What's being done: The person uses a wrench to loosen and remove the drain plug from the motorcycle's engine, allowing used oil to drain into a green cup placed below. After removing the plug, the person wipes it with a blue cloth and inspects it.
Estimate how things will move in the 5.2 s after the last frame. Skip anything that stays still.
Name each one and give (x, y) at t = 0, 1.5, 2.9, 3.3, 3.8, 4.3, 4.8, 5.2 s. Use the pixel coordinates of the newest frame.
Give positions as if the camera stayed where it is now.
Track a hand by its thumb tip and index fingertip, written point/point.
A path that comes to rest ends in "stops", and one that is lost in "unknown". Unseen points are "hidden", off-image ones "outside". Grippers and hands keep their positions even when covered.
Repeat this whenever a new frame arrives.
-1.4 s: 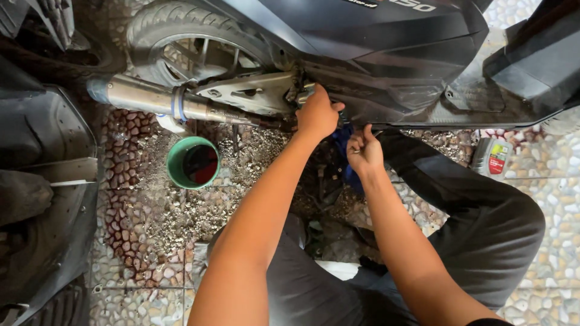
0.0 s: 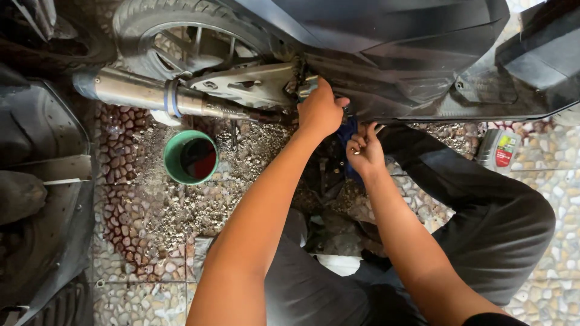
left hand: (344, 99)/(317, 76) (341, 104)/(318, 88) (343, 113)/(337, 110) (336, 113)/(334, 111) (336, 116)/(333, 115) (331, 115)/(328, 115) stops
right hand: (378, 122)/(365, 120) (390, 118)/(377, 115) (353, 118)/(364, 110) (343, 123)/(357, 114) (343, 122)/(334, 115) (345, 116)/(335, 109) (354, 121)/(356, 113) (357, 123)/(363, 114)

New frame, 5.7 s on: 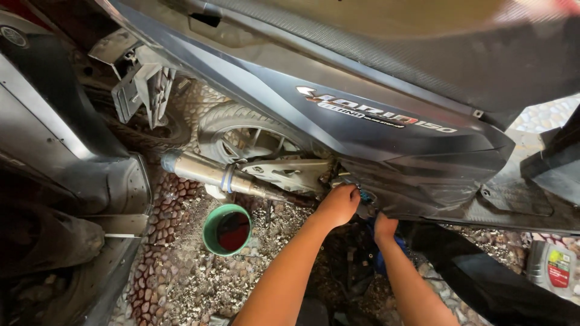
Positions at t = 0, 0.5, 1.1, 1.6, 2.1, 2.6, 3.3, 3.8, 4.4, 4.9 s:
right hand: (382, 205)/(388, 197) (380, 204)/(383, 197) (376, 192)/(355, 182) (379, 194)/(366, 181) (385, 203)/(387, 196) (385, 201)/(399, 194) (370, 202)/(365, 195) (373, 195)/(357, 184) (385, 200)/(390, 194) (383, 204)/(393, 193)

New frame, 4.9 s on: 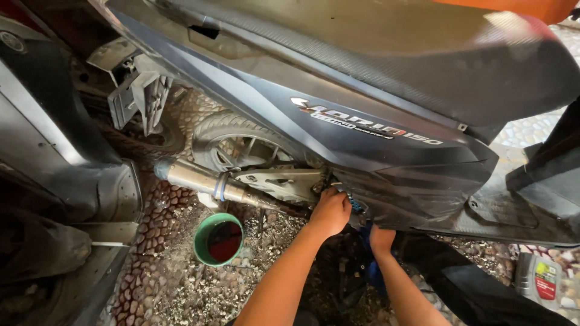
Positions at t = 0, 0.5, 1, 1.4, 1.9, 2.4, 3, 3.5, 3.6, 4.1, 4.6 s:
right hand: (378, 214)/(388, 204) (379, 214)/(386, 203) (375, 211)/(383, 202) (368, 213)/(360, 211) (366, 206)/(352, 194) (381, 212)/(378, 206) (379, 213)/(389, 203) (378, 212)/(389, 204) (378, 213)/(388, 204) (379, 210)/(386, 203) (377, 209)/(379, 203)

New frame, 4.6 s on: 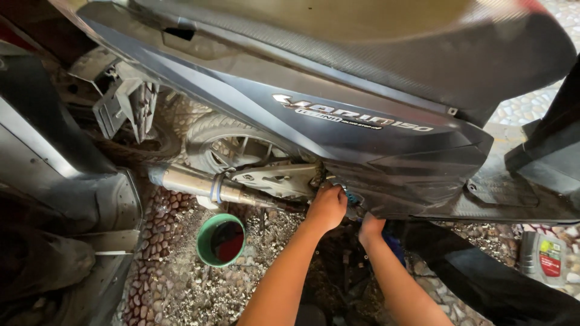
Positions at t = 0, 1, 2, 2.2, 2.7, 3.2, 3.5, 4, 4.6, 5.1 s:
right hand: (374, 199)/(376, 193) (367, 194)/(354, 186) (370, 211)/(373, 198) (368, 211)/(370, 197) (362, 208)/(366, 198) (350, 199)/(361, 191) (351, 200)/(361, 193) stops

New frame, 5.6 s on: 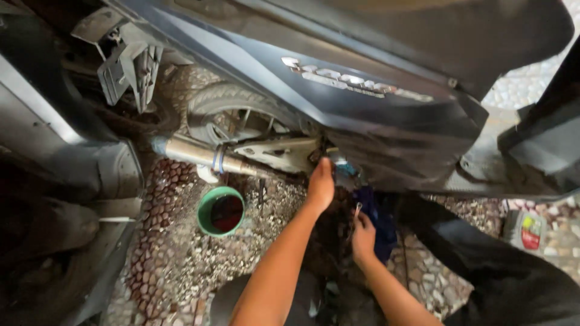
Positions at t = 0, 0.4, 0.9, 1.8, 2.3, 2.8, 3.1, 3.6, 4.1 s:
small metal wrench: (358, 212) (356, 235) (375, 200) (359, 196) hidden hidden hidden hidden hidden
left hand: (329, 162)/(333, 165) (359, 210)/(356, 214) (343, 181)/(338, 182) (329, 168)/(322, 171) (330, 169)/(324, 171) (326, 169)/(320, 172) stops
right hand: (357, 215)/(354, 211) (360, 221)/(359, 217) (371, 194)/(372, 192) (371, 177)/(381, 171) (365, 184)/(377, 176) (343, 189)/(349, 180) (331, 191)/(324, 177) (342, 180)/(326, 173) (337, 185)/(322, 173)

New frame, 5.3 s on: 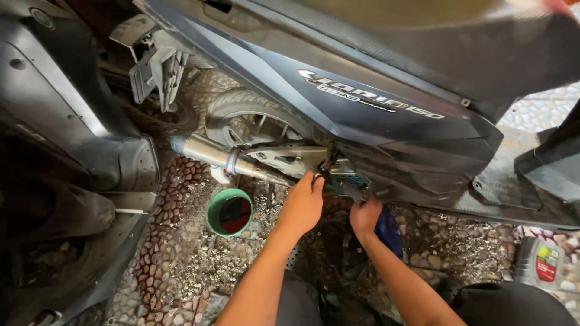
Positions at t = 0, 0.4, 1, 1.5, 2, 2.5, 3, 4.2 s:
right hand: (357, 196)/(366, 188) (360, 192)/(364, 186) (356, 193)/(363, 186) (355, 193)/(363, 188) (354, 191)/(361, 187) (355, 193)/(361, 185) (354, 191)/(361, 183) (382, 190)/(379, 180)

